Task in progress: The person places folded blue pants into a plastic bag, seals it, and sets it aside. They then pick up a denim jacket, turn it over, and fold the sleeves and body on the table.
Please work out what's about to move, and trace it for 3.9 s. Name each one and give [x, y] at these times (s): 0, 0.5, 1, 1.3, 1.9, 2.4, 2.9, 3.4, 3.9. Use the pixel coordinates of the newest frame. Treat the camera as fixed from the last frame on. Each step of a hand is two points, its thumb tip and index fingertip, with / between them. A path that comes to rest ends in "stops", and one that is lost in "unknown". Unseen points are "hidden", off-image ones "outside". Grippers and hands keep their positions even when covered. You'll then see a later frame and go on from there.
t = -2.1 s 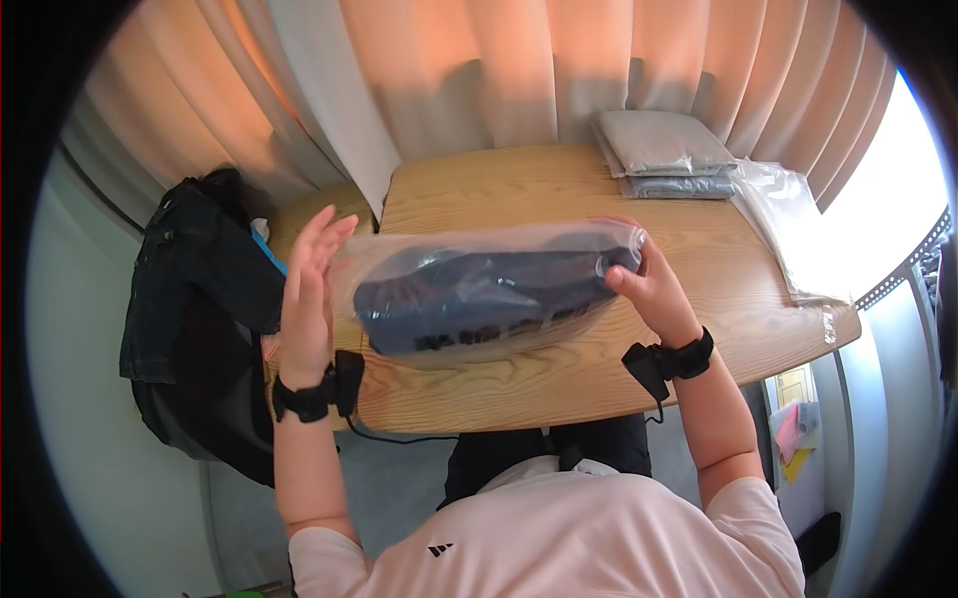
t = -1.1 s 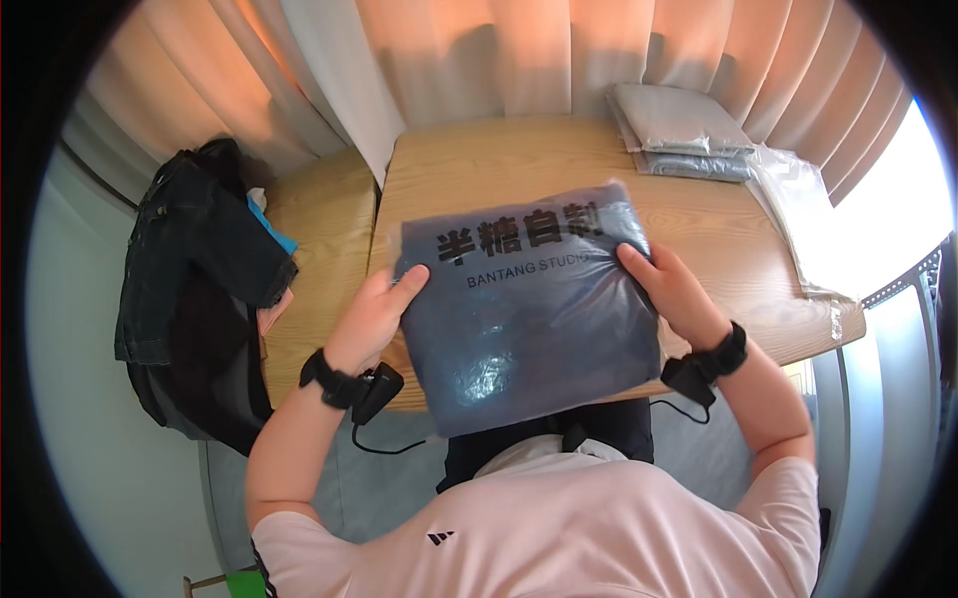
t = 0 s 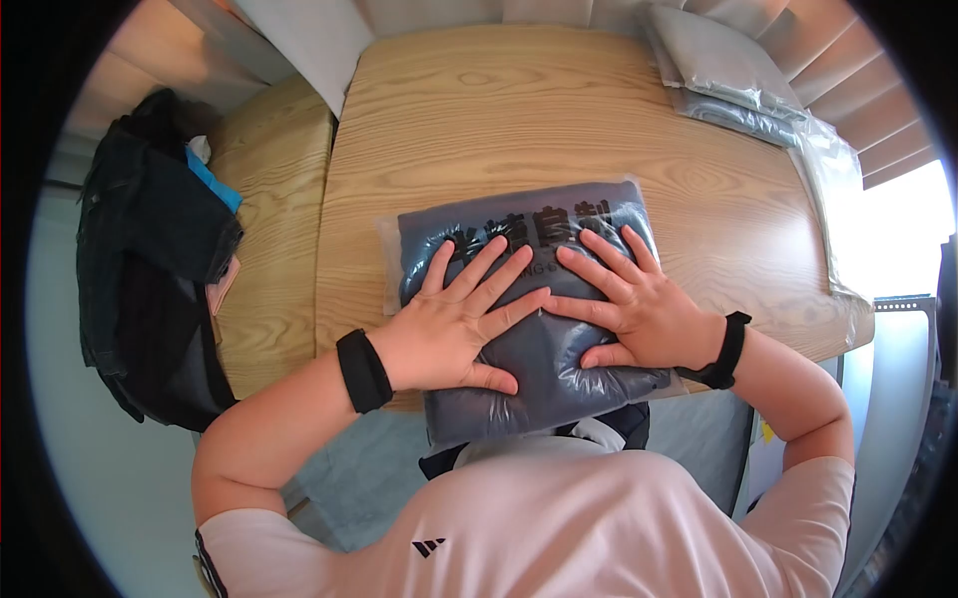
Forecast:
blue pants in printed plastic bag: [531, 311] [536, 346] [524, 316] [531, 321] [581, 309] [641, 294] [824, 119] [746, 55] [753, 54]
right hand: [582, 366]/[550, 302] [626, 433]/[615, 367] [597, 393]/[596, 344] [614, 368]/[637, 310] [690, 312]/[602, 271] [719, 295]/[649, 262] [886, 194]/[849, 132] [777, 88]/[749, 92] [755, 112]/[742, 125]

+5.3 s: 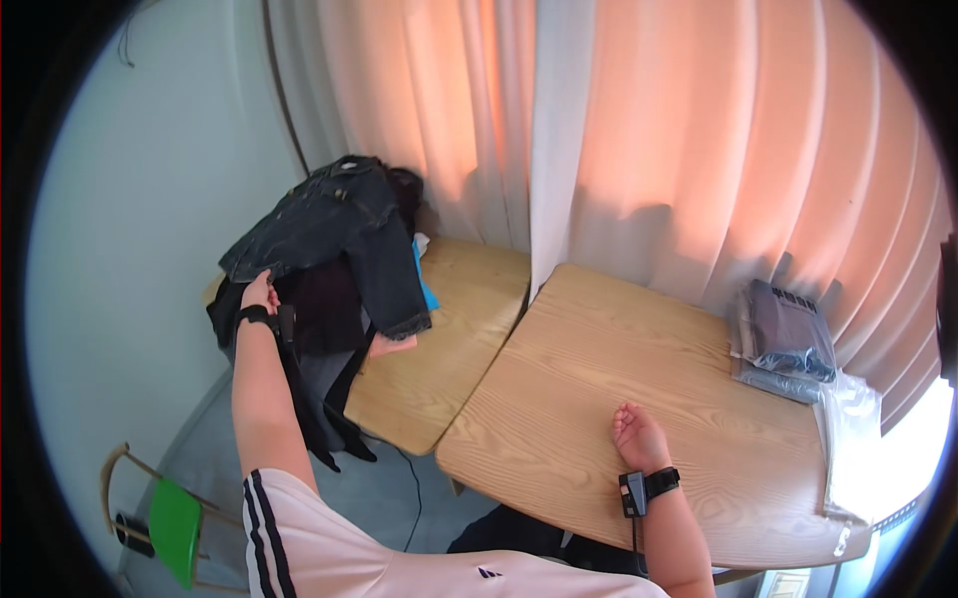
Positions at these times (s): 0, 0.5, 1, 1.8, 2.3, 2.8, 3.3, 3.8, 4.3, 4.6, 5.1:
dark denim jacket: [329, 227] [353, 205] [355, 362] [625, 500] [642, 517] [591, 468] [599, 456] [632, 420] [608, 444] [640, 455] [581, 438]
left hand: [268, 267]/[270, 282] [300, 138]/[303, 137] [144, 101]/[189, 55] [84, 205]/[75, 199] [170, 253]/[182, 248] [491, 387]/[496, 391] [535, 454]/[518, 457] [536, 330]/[534, 285] [468, 508]/[470, 505] [490, 476]/[497, 458] [409, 456]/[413, 453]
right hand: [635, 402]/[630, 404] [629, 406]/[623, 410] [527, 449]/[490, 461] [892, 402]/[895, 355] [913, 382]/[908, 346] [711, 438]/[698, 439] [669, 399]/[655, 401] [716, 424]/[705, 413] [723, 551]/[722, 548] [761, 531]/[765, 520] [745, 472]/[735, 470]

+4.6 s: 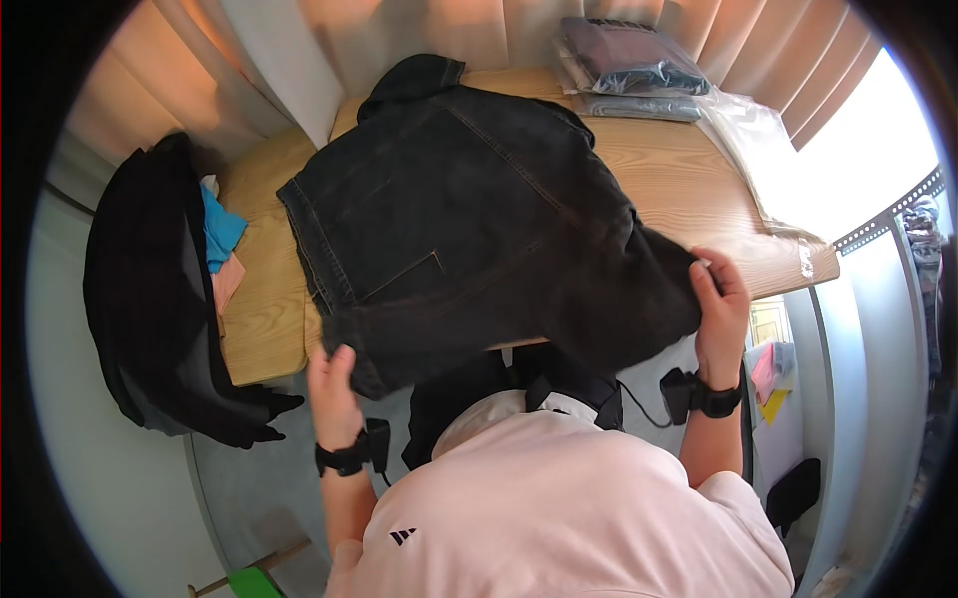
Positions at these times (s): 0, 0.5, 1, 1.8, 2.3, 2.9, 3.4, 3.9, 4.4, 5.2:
dark denim jacket: [472, 232] [429, 250] [424, 241] [423, 240] [411, 244] [388, 212] [370, 211] [370, 232] [373, 229] [375, 221]
left hand: [344, 348]/[343, 325] [284, 380]/[287, 374] [283, 378]/[289, 373] [238, 358]/[228, 341] [438, 179]/[446, 187] [461, 148]/[471, 150] [442, 169]/[449, 168] [455, 218]/[455, 221] [475, 211]/[479, 212] [432, 211]/[439, 193]
right hand: [695, 266]/[693, 251] [637, 203]/[625, 205] [573, 148]/[562, 153] [535, 126]/[515, 140] [471, 261]/[452, 225] [464, 113]/[474, 129] [478, 147]/[486, 140] [449, 130]/[457, 129] [463, 126]/[471, 122] [489, 142]/[477, 148]

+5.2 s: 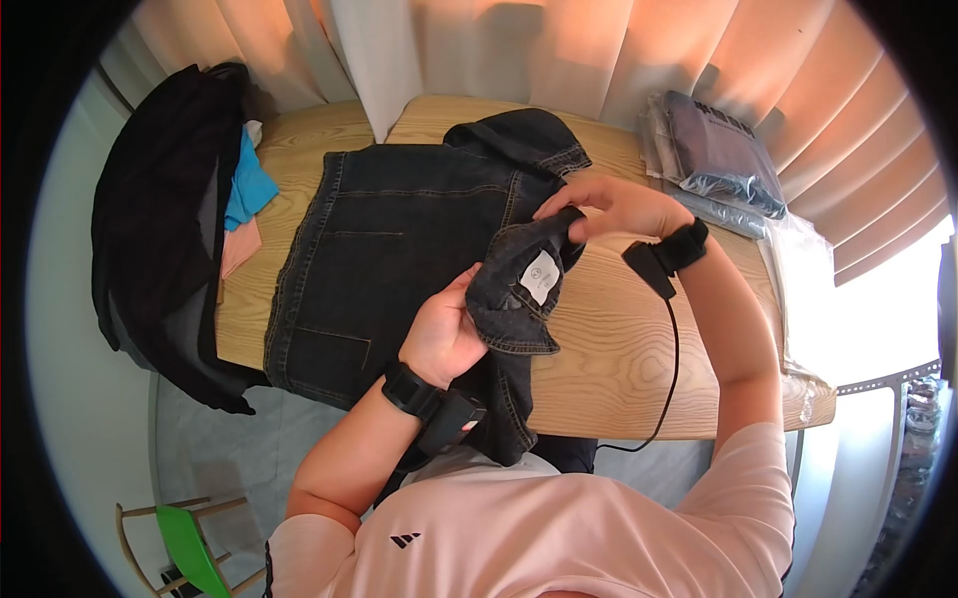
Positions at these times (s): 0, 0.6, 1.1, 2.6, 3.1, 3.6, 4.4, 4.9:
dark denim jacket: [419, 269] [414, 276] [491, 283] [480, 388] [481, 294] [485, 290] [526, 290] [534, 279]
left hand: [483, 278]/[497, 260] [541, 297]/[483, 317] [469, 253]/[490, 260] [260, 443]/[283, 411] [311, 328]/[340, 312] [314, 334]/[340, 314] [574, 230]/[598, 183] [550, 184]/[537, 174]
right hand: [568, 224]/[553, 225] [535, 202]/[545, 197] [668, 153]/[656, 136] [685, 439]/[653, 435] [626, 336]/[616, 314] [633, 306]/[606, 308] [674, 329]/[654, 300] [666, 330]/[652, 319]

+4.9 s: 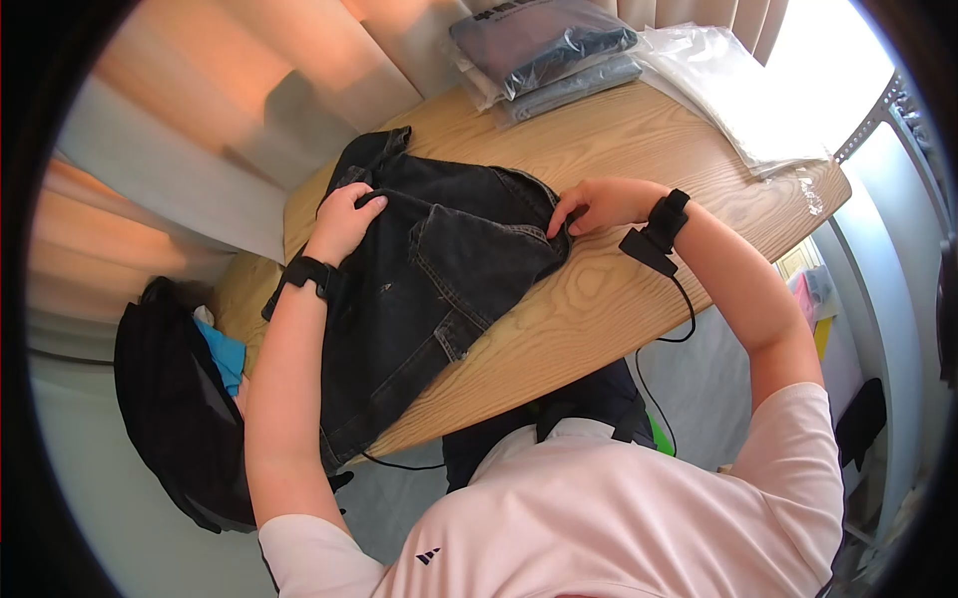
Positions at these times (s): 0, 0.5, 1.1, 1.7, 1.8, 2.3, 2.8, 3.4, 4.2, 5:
dark denim jacket: [419, 284] [405, 300] [395, 308] [401, 300] [401, 296] [415, 271] [398, 282] [389, 300] [409, 273] [404, 295]
left hand: [382, 201]/[373, 200] [264, 261]/[262, 237] [295, 398]/[294, 382] [251, 330]/[243, 299] [308, 281]/[310, 234] [382, 206]/[376, 202] [233, 278]/[223, 242] [348, 459]/[332, 407] [369, 215]/[395, 179] [278, 390]/[269, 366]
right hand: [572, 236]/[552, 236] [585, 258]/[556, 245] [575, 242]/[565, 239] [580, 255]/[552, 237] [576, 275]/[552, 251] [558, 279]/[562, 259] [525, 262]/[535, 234] [536, 262]/[542, 240] [565, 276]/[548, 270] [563, 277]/[545, 272]

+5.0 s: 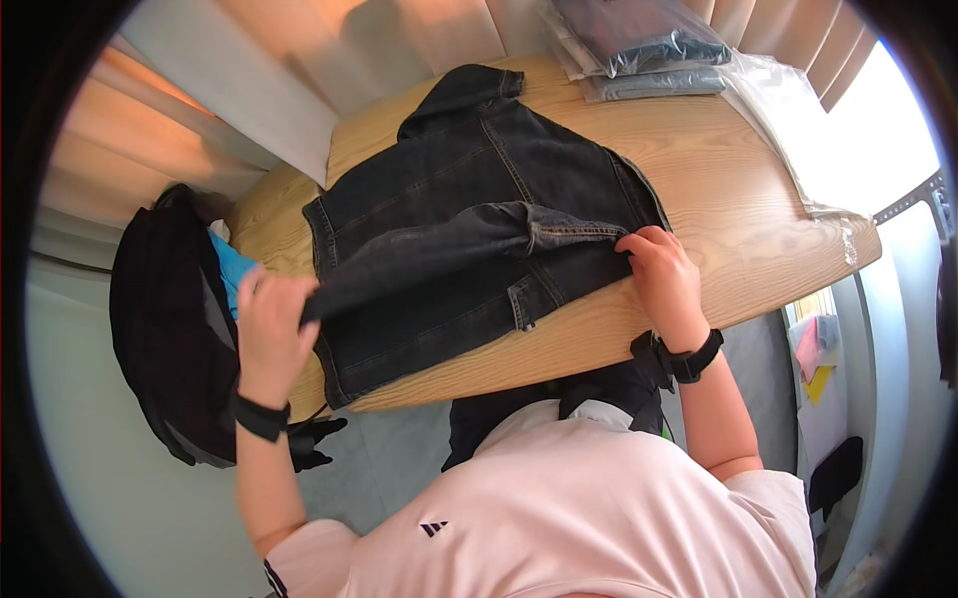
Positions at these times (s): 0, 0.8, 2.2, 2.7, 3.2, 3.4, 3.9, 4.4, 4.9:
dark denim jacket: [479, 239] [444, 256] [475, 287] [459, 263] [501, 257] [479, 261] [490, 254] [495, 285] [504, 278]
left hand: [309, 319]/[310, 288] [325, 396]/[328, 381] [355, 396]/[346, 354] [194, 232]/[196, 213] [359, 215]/[355, 199] [360, 220]/[357, 205] [349, 220]/[346, 207] [339, 308]/[344, 292] [354, 304]/[372, 289]
right hand: [639, 259]/[624, 250] [648, 260]/[635, 243] [605, 328]/[597, 274] [527, 70]/[541, 73] [545, 85]/[552, 75] outside [517, 115]/[516, 89] [624, 205]/[608, 181] [572, 134]/[590, 143]

